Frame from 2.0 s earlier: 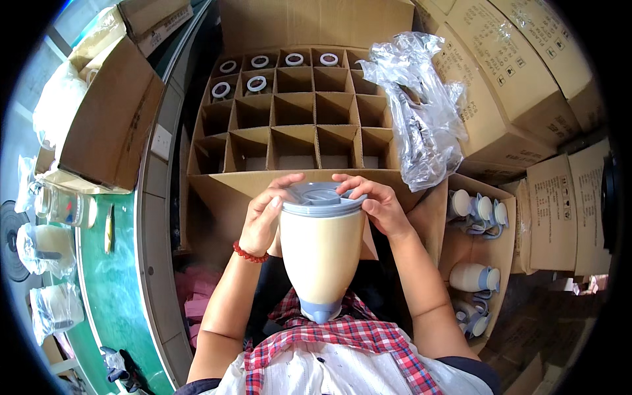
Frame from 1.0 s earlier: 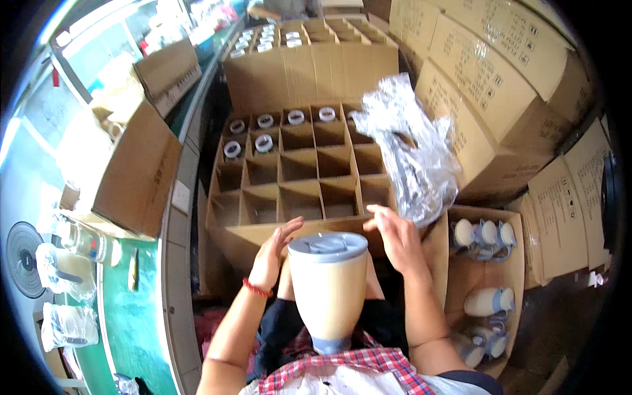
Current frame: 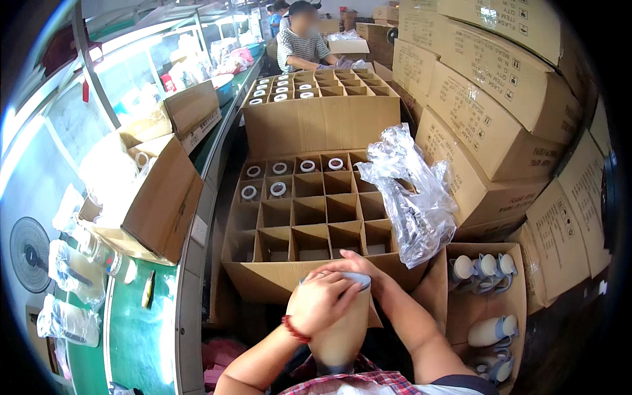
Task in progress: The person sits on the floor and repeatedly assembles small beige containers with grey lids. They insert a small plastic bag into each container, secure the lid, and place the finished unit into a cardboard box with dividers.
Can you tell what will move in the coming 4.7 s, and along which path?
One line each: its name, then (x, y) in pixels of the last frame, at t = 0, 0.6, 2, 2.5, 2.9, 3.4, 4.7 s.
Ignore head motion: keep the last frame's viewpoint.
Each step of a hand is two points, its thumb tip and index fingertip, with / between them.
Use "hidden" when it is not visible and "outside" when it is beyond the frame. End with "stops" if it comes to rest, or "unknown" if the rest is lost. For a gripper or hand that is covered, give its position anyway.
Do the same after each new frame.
beige flask jug with grey handle: (338, 336) (346, 342) (334, 331) (343, 342) (336, 332) (347, 342) (345, 385)
grey round screw lid: (344, 280) (326, 282) (334, 289) (335, 282) (337, 290) (339, 284) (353, 356)
left hand: (355, 290)/(354, 286) (382, 291)/(377, 272) (296, 285)/(312, 292) (366, 297)/(364, 287) (302, 282)/(313, 290) (366, 300)/(362, 290) (337, 362)/(326, 372)
right hand: (340, 251)/(317, 271) (332, 241)/(310, 257) (372, 296)/(365, 283) (324, 255)/(303, 273) (369, 292)/(366, 281) (325, 252)/(302, 271) (356, 363)/(368, 343)

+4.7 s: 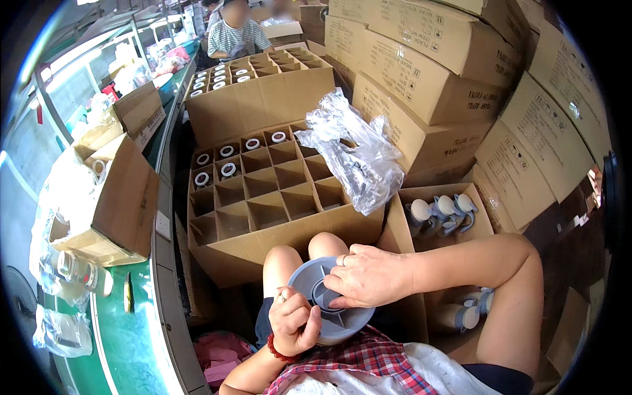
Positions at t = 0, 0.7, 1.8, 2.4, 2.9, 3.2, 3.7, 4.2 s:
beige flask jug with grey handle: (331, 331) (300, 300) (315, 293) (362, 287) (328, 258) (319, 276) (297, 282) (75, 366)
grey round screw lid: (329, 298) (279, 262) (307, 246) (308, 281) hidden hidden hidden hidden
clear plastic bag: (363, 176) (368, 174) (299, 261) (387, 288) (310, 239) (316, 276) (298, 280) hidden
left hand: (315, 307)/(308, 320) (243, 259)/(252, 270) (289, 328)/(288, 322) (368, 330)/(388, 316) (319, 327)/(307, 306) (320, 346)/(335, 330) (298, 334)/(289, 321) unknown
right hand: (335, 306)/(340, 284) (385, 194)/(376, 180) (357, 272)/(357, 269) (378, 356)/(372, 352) (353, 311)/(367, 304) (363, 369)/(374, 355) (463, 283)/(466, 276) (461, 242)/(460, 233)

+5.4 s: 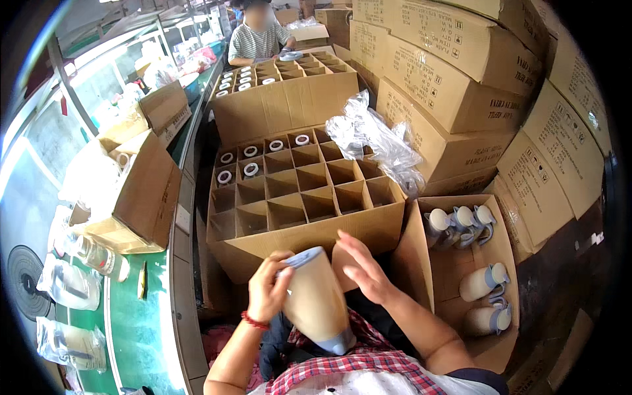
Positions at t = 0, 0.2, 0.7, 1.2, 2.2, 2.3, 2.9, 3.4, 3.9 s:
beige flask jug with grey handle: (316, 301) (329, 300) (334, 283) (334, 284) (341, 280) (317, 315) (330, 285) stops
grey round screw lid: (299, 259) (310, 258) (329, 246) (327, 245) (332, 233) (312, 258) (244, 193) (252, 209) (246, 180)
silvery glass flask liner with white ring: (302, 140) (302, 140) (302, 140) (302, 140) (302, 140) (302, 140) (302, 140) (308, 141) (285, 159)
left hand: (289, 272)/(290, 264) (288, 236)/(297, 229) (317, 263)/(312, 227) (298, 225)/(321, 228) (332, 250)/(323, 194) (369, 259)/(373, 203) (232, 206)/(248, 201) (267, 208)/(288, 199) (264, 181)/(288, 171)
right hand: (347, 268)/(340, 243) (320, 263)/(312, 254) (327, 218)/(307, 220) (338, 223)/(325, 233) (314, 218)/(294, 226) (275, 227)/(265, 245) (301, 158)/(305, 154) (308, 145)/(312, 142) (306, 181)/(305, 177)

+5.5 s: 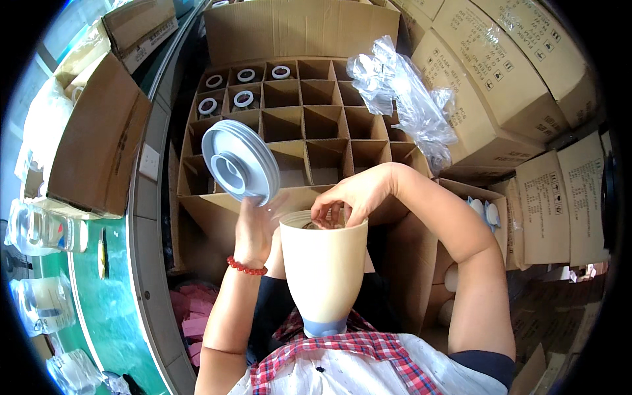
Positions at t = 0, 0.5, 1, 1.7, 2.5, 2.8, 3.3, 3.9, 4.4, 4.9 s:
grey round screw lid: (240, 163) (243, 166) (238, 169) (222, 171) (210, 186) (211, 193) (223, 185) (256, 162) (290, 161) (325, 222)
silvery glass flask liner with white ring: (324, 224) (315, 228) (326, 233) (322, 226) (317, 237) (319, 239) (315, 242) (315, 231) hidden hidden
left hand: (249, 192)/(269, 180) (238, 201)/(239, 180) (234, 205)/(233, 186) (218, 207)/(219, 187) (197, 213)/(204, 199) (196, 222)/(204, 206) (208, 213)/(220, 198) (255, 198)/(253, 186) (271, 202)/(268, 184) (285, 226)/(303, 221)
right hand: (345, 237)/(312, 219) (327, 243)/(323, 223) (334, 251)/(321, 234) (343, 246)/(300, 226) (331, 248)/(336, 220) (335, 251)/(323, 225) (331, 252)/(325, 234) (268, 182)/(269, 105) (354, 139)/(352, 109) (373, 225)/(354, 224)

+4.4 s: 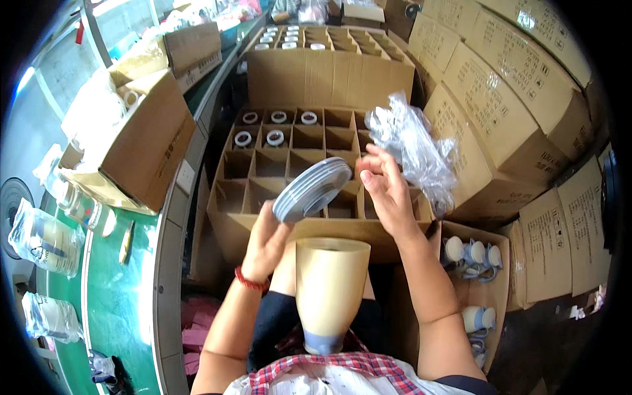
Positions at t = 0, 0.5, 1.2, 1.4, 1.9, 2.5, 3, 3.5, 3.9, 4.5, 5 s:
beige flask jug with grey handle: (330, 291) (330, 295) (328, 294) (325, 301) (331, 300) (333, 302) (332, 293) (334, 299) (344, 287) (341, 294) (347, 309)
grey round screw lid: (312, 190) (336, 243) (334, 244) (337, 246) (350, 249) (346, 244) (339, 248) (337, 253) (339, 240) (347, 251) (364, 256)
left hand: (293, 220)/(293, 206) (302, 242)/(317, 242) (307, 233)/(320, 232) (321, 260)/(328, 258) (349, 266)/(355, 255) (371, 256)/(366, 246) (309, 235)/(324, 240) (298, 244)/(316, 257) (395, 252)/(386, 249) (307, 243)/(322, 251) (368, 271)/(361, 272)
right hand: (362, 174)/(363, 153) (375, 248)/(359, 248) (372, 244)/(352, 252) (351, 263)/(342, 256) (339, 207)/(308, 227) (334, 211)/(310, 227) (363, 214)/(355, 222) (366, 249)/(355, 245) (348, 206)/(319, 223) (383, 235)/(365, 234) (359, 223)/(323, 239)

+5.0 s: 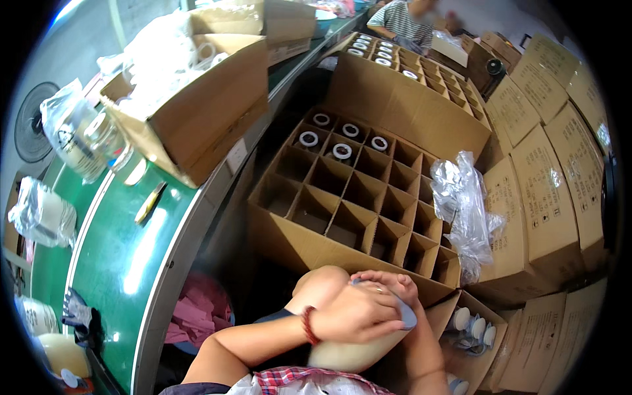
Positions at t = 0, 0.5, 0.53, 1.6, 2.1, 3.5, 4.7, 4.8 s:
beige flask jug with grey handle: (355, 348) (351, 349) (354, 351) (330, 341) (340, 342) (331, 383) (352, 327) (352, 327)
grey round screw lid: (397, 309) (366, 289) (368, 289) (352, 307) (360, 300) (342, 346) (368, 287) (368, 287)
clear plastic bag: (467, 212) (467, 212) (467, 212) (467, 212) (467, 212) (467, 212) (396, 222) (385, 226)
left hand: (400, 327)/(390, 323) (413, 318)/(408, 310) (411, 320)/(406, 313) (335, 293)/(344, 303) (386, 318)/(392, 311) outside/(338, 384) (374, 219)/(376, 207) (354, 225)/(355, 216)
right hand: (403, 275)/(361, 276) (392, 254)/(353, 264) (389, 260)/(351, 266) (392, 295)/(372, 286) (364, 263)/(332, 260) (358, 363)/(368, 340) (413, 247)/(412, 243) (418, 258)/(418, 258)

